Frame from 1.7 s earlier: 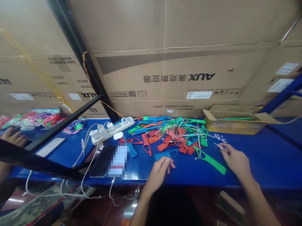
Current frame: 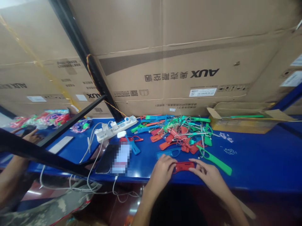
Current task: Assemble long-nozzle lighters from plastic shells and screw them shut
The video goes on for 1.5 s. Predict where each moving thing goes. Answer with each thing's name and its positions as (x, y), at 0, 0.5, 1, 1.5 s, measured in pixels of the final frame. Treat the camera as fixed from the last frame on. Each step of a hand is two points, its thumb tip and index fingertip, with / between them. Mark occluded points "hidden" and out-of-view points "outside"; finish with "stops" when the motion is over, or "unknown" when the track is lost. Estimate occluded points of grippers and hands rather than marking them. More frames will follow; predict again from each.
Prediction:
red plastic lighter shell: (183, 166) (174, 162) (165, 154) (141, 143)
thin metal rod: (198, 157) (192, 155) (198, 150) (196, 150)
left hand: (176, 163)/(180, 164) (171, 174)/(168, 155) (157, 158)/(155, 152) (138, 149)/(142, 148)
right hand: (189, 167)/(189, 161) (187, 156)/(186, 156) (193, 152)/(192, 155) (192, 153)/(190, 156)

